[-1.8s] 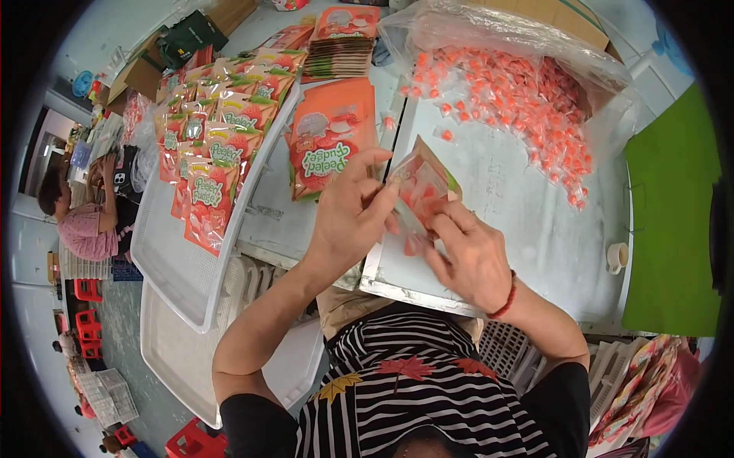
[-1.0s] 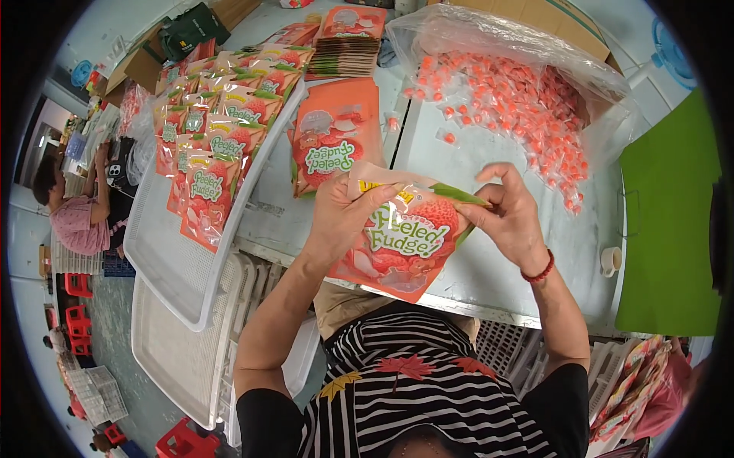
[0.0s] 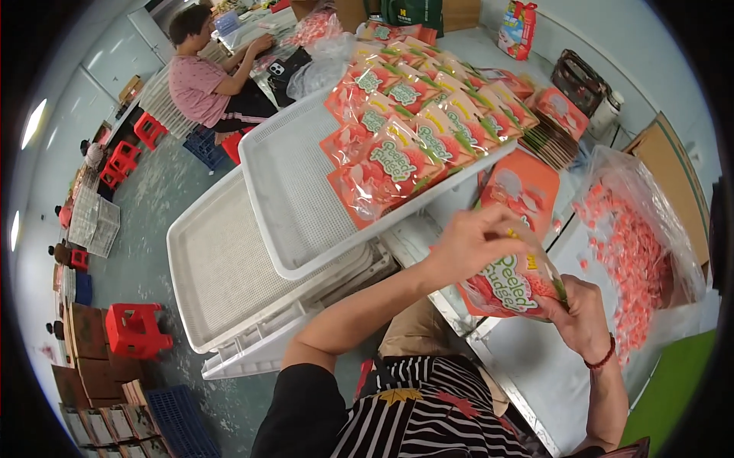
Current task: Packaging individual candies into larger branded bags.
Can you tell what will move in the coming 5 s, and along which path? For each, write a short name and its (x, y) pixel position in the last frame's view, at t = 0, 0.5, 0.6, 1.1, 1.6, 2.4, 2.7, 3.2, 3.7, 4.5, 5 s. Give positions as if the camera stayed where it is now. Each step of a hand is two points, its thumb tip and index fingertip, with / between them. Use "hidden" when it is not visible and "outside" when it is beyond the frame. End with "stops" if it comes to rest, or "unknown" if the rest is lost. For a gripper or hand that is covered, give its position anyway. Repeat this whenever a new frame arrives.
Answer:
orange Peeled Fudge pouch: (508, 281) (415, 155) (351, 131) (352, 100) (357, 105) stops
orange Peeled Fudge pouch: (516, 197) (516, 197) (516, 197) (516, 197) (516, 197) (516, 197) (516, 197) (516, 208) (517, 214) (541, 264) (541, 263)
pile of wrapped red candies: (631, 252) (631, 252) (631, 252) (631, 252) (631, 252) (625, 274) (619, 276) (627, 276) (630, 287) stops
left hand: (516, 261)/(515, 218) (424, 186)/(381, 138) (366, 149)/(333, 123) (371, 119)/(350, 104) (485, 198)/(495, 169) (603, 257)/(604, 224) (606, 307)/(612, 272) (485, 257)/(504, 245) (490, 247)/(494, 242) (528, 304)/(523, 301) (534, 303)/(537, 299)
right hand: (539, 301)/(552, 296) (447, 194)/(433, 183) (462, 208)/(448, 199) (525, 289)/(516, 291) (509, 321)/(502, 317) (629, 302)/(644, 305) (612, 312)/(622, 303) (607, 338)/(622, 327) (553, 329)/(564, 317) (538, 307)/(528, 309) (535, 306)/(530, 309)

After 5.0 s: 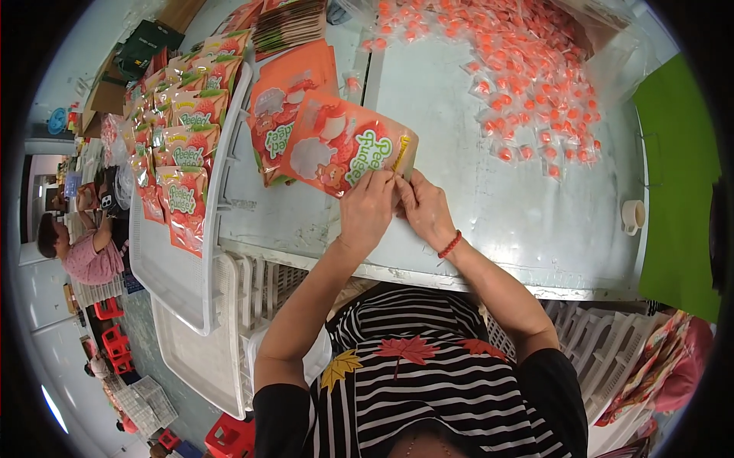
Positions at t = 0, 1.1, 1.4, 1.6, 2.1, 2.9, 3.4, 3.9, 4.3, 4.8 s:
orange Peeled Fudge pouch: (347, 147) (385, 147) (389, 182) (411, 192) (373, 202) (308, 230) (302, 226) (308, 223) (309, 218) (304, 222)
small bunch of wrapped red candies: hidden hidden hidden hidden hidden (450, 174) (417, 187) (406, 201) stops
small bunch of wrapped red candies: hidden hidden hidden hidden hidden hidden hidden (495, 90) (473, 121) (475, 119)
left hand: (390, 183)/(389, 177) (420, 195)/(422, 180) (445, 224)/(454, 193) (456, 258)/(466, 198) (408, 218)/(414, 173) (334, 225)/(301, 184) (328, 222)/(291, 181) (330, 224)/(295, 181) (331, 220)/(295, 177) (322, 221)/(289, 183)
right hand: (400, 182)/(401, 187) (425, 194)/(423, 185) (447, 180)/(427, 181) (447, 176)/(418, 185) (459, 177)/(452, 177) (549, 131)/(527, 121) (390, 198)/(393, 171) (489, 88)/(500, 73) (518, 95)/(503, 87) (517, 134)/(513, 129)

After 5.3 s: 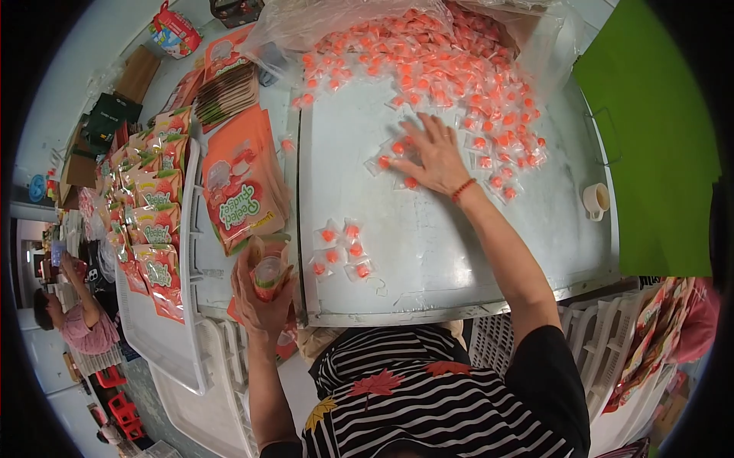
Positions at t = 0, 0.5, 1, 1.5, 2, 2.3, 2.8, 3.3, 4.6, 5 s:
orange Peeled Fudge pouch: (264, 283) (263, 278) (270, 275) (264, 274) (264, 277) (267, 278) (272, 279) (295, 257) (313, 250) (302, 249)
small bunch of wrapped red candies: (404, 158) (342, 199) (328, 198) stops
small bunch of wrapped red candies: hidden (487, 155) (458, 163) (457, 169) (457, 169) (457, 169) (439, 163) (387, 179) (352, 195) hidden
right hand: (400, 158)/(410, 132) (358, 206)/(357, 183) (461, 151)/(462, 138) (517, 186)/(512, 177) (516, 196)/(517, 177) (498, 191)/(498, 171) (419, 181)/(430, 152) (375, 177)/(379, 177) (329, 200)/(339, 200) (304, 170)/(311, 189)

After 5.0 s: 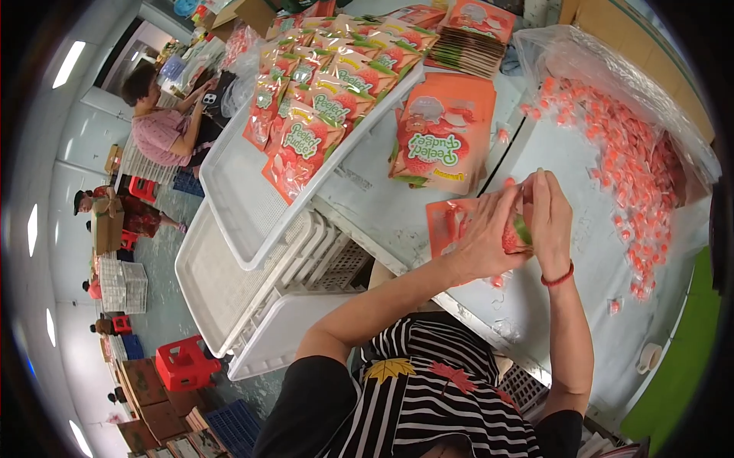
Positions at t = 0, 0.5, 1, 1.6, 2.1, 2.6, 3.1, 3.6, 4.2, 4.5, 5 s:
orange Peeled Fudge pouch: (476, 227) (464, 192) (450, 210) (455, 217) (411, 195) (424, 201) (436, 207) (468, 211) (459, 219) (463, 219) (483, 232)
small bunch of wrapped red candies: (499, 279) (492, 262) (511, 236) hidden hidden hidden hidden hidden hidden hidden hidden
small bunch of wrapped red candies: (509, 183) (509, 183) (509, 183) (509, 183) (509, 183) (493, 200) (486, 235) (552, 196) hidden hidden hidden
left hand: (526, 253)/(517, 182) (505, 224)/(453, 149) (492, 234)/(481, 173) (499, 239)/(492, 181) (448, 221)/(388, 157) unknown
right hand: (540, 175)/(526, 191) (493, 249)/(511, 221) (518, 217)/(520, 225) (497, 199)/(503, 194) (510, 254)/(536, 228) (474, 205)/(490, 176) (468, 240)/(478, 226) (539, 184)/(545, 190) (526, 195)/(525, 197) (502, 214)/(505, 211) (497, 238)/(501, 220)

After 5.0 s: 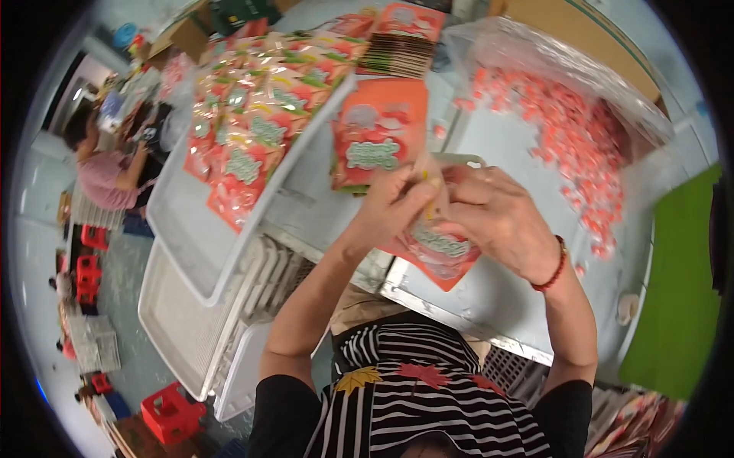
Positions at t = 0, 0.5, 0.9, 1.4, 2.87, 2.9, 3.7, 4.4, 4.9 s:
orange Peeled Fudge pouch: (436, 227) (451, 231) (456, 246) (459, 256) (294, 223) (279, 217) (224, 157) stops
left hand: (432, 191)/(436, 177) (431, 182)/(441, 185) (430, 192)/(443, 200) (450, 230)/(459, 222) (332, 218)/(333, 196) (317, 215)/(302, 189) (239, 168)/(213, 168) (313, 151)/(298, 126) (372, 188)/(375, 178)
right hand: (451, 230)/(451, 213) (464, 256)/(473, 229) (473, 248)/(478, 228) (476, 241)/(490, 220) (382, 234)/(395, 222) (366, 226)/(377, 214) (362, 258)/(358, 248) (416, 291)/(415, 282) (428, 286)/(427, 277)

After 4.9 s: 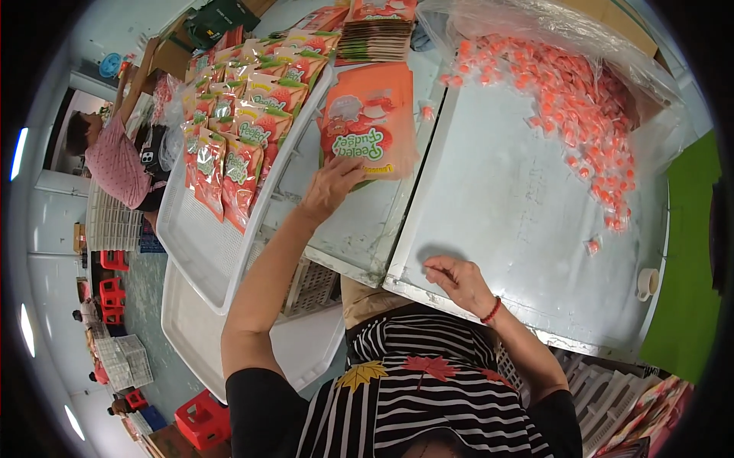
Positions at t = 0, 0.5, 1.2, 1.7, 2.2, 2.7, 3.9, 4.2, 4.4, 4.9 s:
orange Peeled Fudge pouch: (362, 129) (396, 141) (423, 171) (434, 192) (468, 207) (441, 246) (381, 229) (365, 223) stops
small bunch of wrapped red candies: hidden hidden hidden hidden hidden (595, 175) (595, 175) (510, 197) (493, 193) (446, 220)
left hand: (361, 180)/(362, 170) (421, 201)/(411, 197) (449, 210)/(458, 186) (466, 237)/(485, 216) (489, 281)/(502, 235) (472, 292)/(489, 229) (398, 239)/(377, 194) (382, 233)/(360, 193) (381, 235)/(357, 195) (376, 229)/(352, 189)
right hand: (430, 275)/(428, 266) (437, 199)/(437, 198) (450, 217)/(457, 216) (470, 213)/(455, 207) (489, 205)/(461, 203) (457, 228)/(437, 224) (591, 196)/(577, 183) (541, 188)/(532, 173) (494, 193)/(491, 168) (421, 196)/(427, 170)

